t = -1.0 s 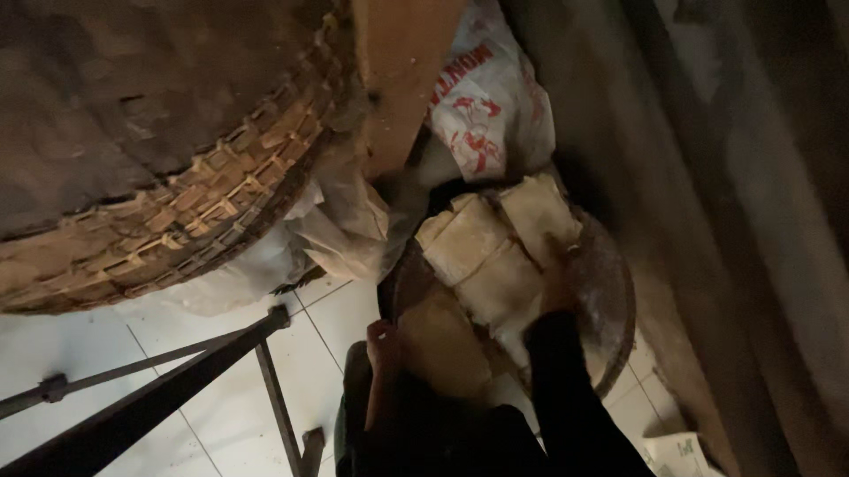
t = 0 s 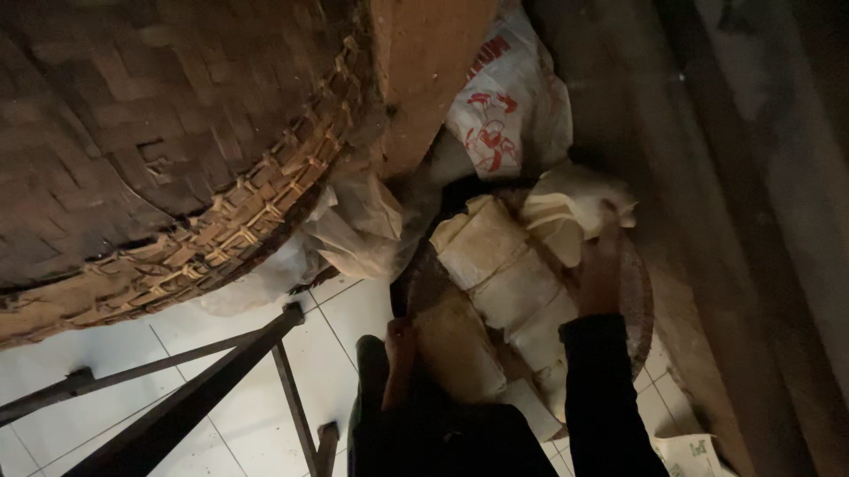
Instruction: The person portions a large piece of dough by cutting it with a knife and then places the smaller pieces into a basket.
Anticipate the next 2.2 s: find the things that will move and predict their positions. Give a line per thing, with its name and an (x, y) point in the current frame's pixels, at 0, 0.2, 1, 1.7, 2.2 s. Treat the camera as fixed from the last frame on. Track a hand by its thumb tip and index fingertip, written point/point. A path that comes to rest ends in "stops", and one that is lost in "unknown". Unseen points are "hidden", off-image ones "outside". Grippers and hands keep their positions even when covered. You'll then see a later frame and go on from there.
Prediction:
folded dough piece: (573, 207) (578, 201) (535, 229) stops
left hand: (410, 318)/(406, 311) (409, 320)/(404, 315) (410, 328)/(403, 323) (334, 464)/(338, 456) outside
right hand: (582, 236)/(595, 213) (587, 229)/(605, 212) (557, 236)/(577, 220) (389, 408)/(400, 380) (230, 471)/(225, 453)

